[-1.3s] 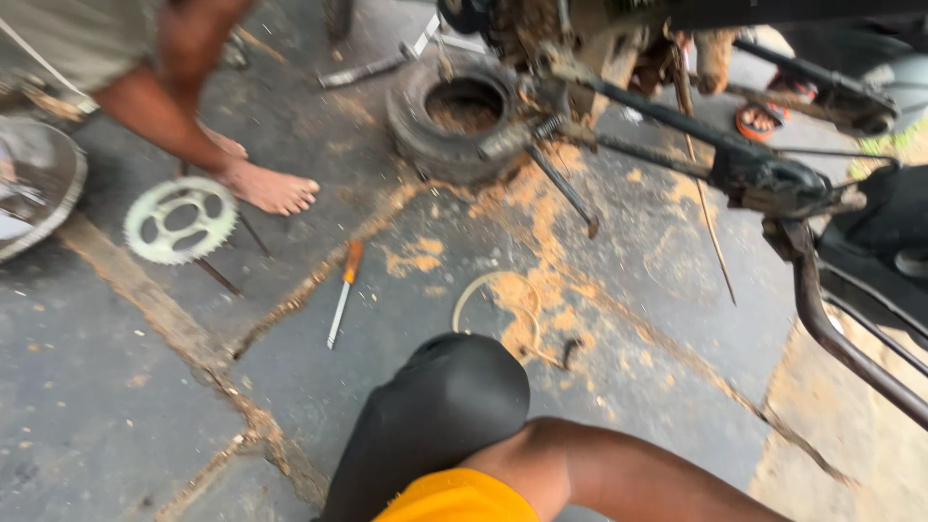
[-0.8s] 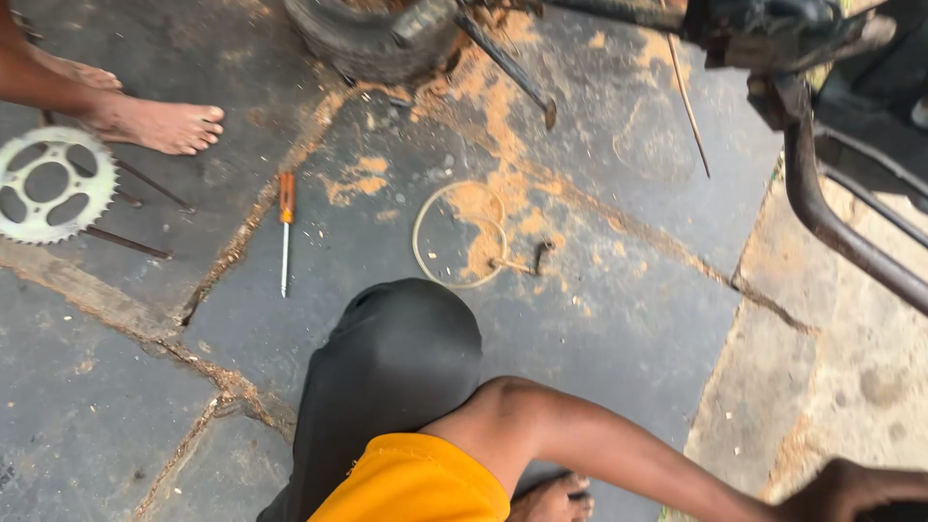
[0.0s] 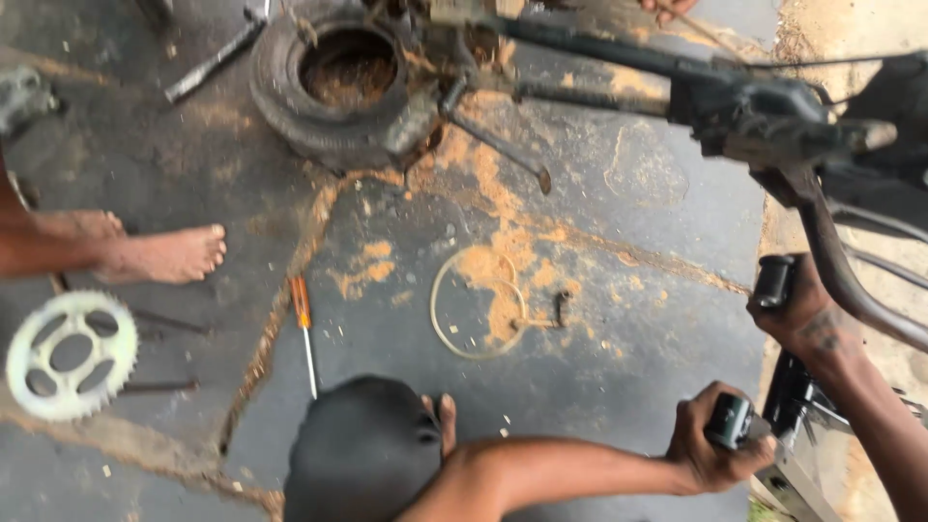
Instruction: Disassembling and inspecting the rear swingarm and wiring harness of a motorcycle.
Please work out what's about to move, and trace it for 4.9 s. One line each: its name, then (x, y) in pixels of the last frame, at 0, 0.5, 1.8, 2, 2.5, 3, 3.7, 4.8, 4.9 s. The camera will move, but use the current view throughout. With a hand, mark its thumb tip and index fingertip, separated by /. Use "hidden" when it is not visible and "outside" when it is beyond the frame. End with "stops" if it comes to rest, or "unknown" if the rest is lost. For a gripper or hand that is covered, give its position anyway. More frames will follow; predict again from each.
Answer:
black metal swingarm: (786, 399) (748, 364) (718, 315) (702, 285) (671, 207) (640, 161) (612, 152) (626, 111) (618, 108)
left hand: (771, 451)/(741, 428) (698, 395)/(681, 378) (651, 289)/(636, 286) (632, 256)/(615, 257) (612, 142)/(595, 155) (570, 112)/(558, 107) (537, 112)/(525, 117) (557, 82)/(549, 39) (541, 77)/(535, 36)
right hand: (755, 309)/(788, 269) (742, 360)/(770, 295) (718, 412)/(738, 390) (700, 383)/(723, 355) (659, 305)/(689, 273) (647, 256)/(675, 225) (616, 247)/(638, 207) (628, 221)/(661, 177) (615, 220)/(647, 178)

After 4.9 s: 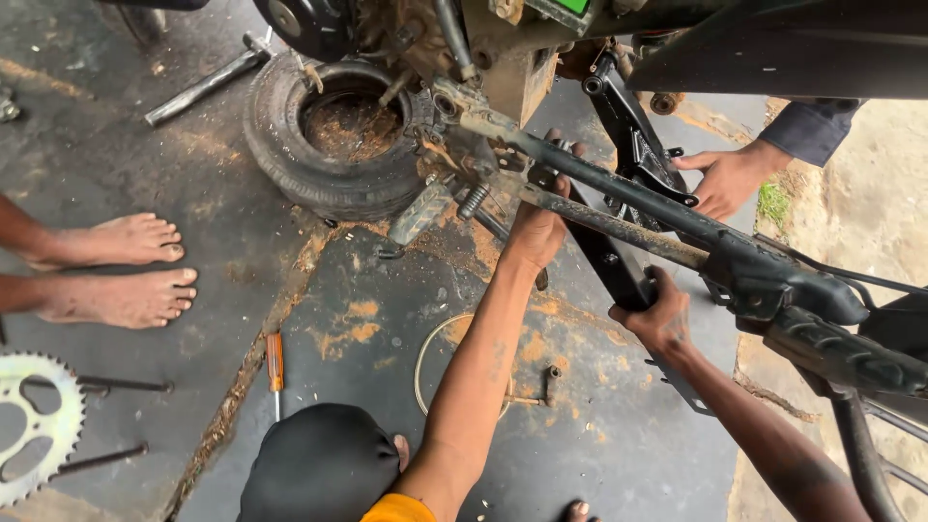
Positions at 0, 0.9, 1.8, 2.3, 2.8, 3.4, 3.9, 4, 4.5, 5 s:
black metal swingarm: (632, 212) (619, 194) (606, 200) (616, 192) (621, 189) (632, 177) (638, 165) (640, 164) (648, 150) (635, 144)
left hand: (566, 185)/(559, 133) (564, 192)/(551, 156) (552, 207)/(546, 189) (549, 205)/(541, 190) (549, 202)/(539, 186) (548, 195)/(528, 170) (550, 200)/(527, 143) (525, 186)/(524, 150) (504, 140)/(527, 130) (510, 132)/(528, 134)
right hand: (615, 312)/(649, 271) (598, 291)/(624, 260) (616, 68)/(628, 60) (655, 209)/(651, 204) (600, 293)/(635, 242) (618, 286)/(655, 216) (624, 281)/(665, 208) (627, 279)/(658, 219) (644, 272)/(680, 176) (632, 268)/(669, 173)

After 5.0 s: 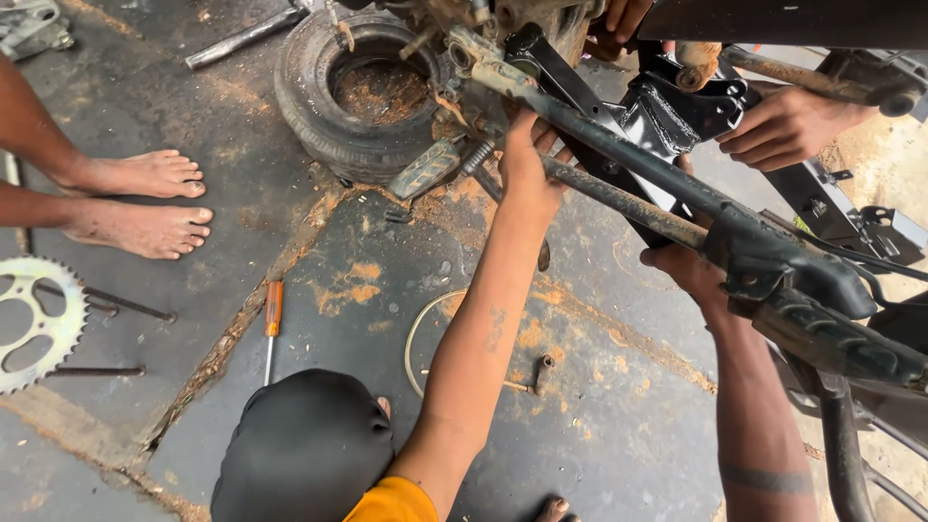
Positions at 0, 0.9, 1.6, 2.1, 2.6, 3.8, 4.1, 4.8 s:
black metal swingarm: (655, 130) (667, 134) (675, 130) (675, 132) (660, 126) (659, 148) (694, 153) (673, 156)
small round metal pivot cap: hidden hidden (577, 68) (564, 90) hidden hidden hidden hidden
left hand: (528, 105)/(548, 112) (534, 121)/(543, 119) (515, 162)/(557, 123) (582, 190)/(578, 191) (590, 187)/(597, 188) (610, 134)/(592, 119) (681, 156)/(639, 141) (600, 143)/(598, 126)
right hand: (637, 261)/(689, 165) (541, 123)/(553, 53) (567, 70)/(574, 47) (557, 112)/(556, 59) (536, 125)/(531, 83) (658, 303)/(697, 277) (670, 293)/(701, 266) (640, 184)/(658, 153)

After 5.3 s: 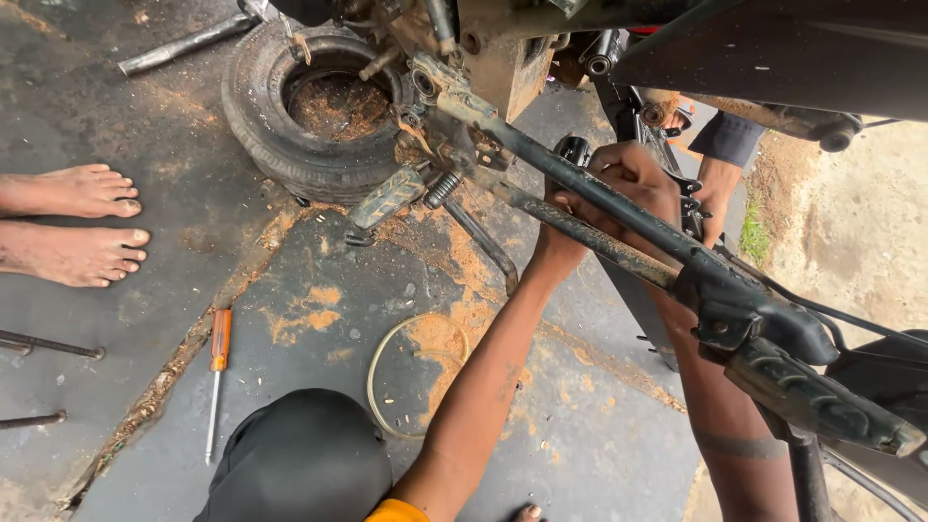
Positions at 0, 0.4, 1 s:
left hand: (593, 198)/(586, 193) (596, 221)/(586, 190) (547, 195)/(570, 193)
right hand: (564, 201)/(571, 184) (561, 200)/(589, 183) (561, 205)/(599, 141)

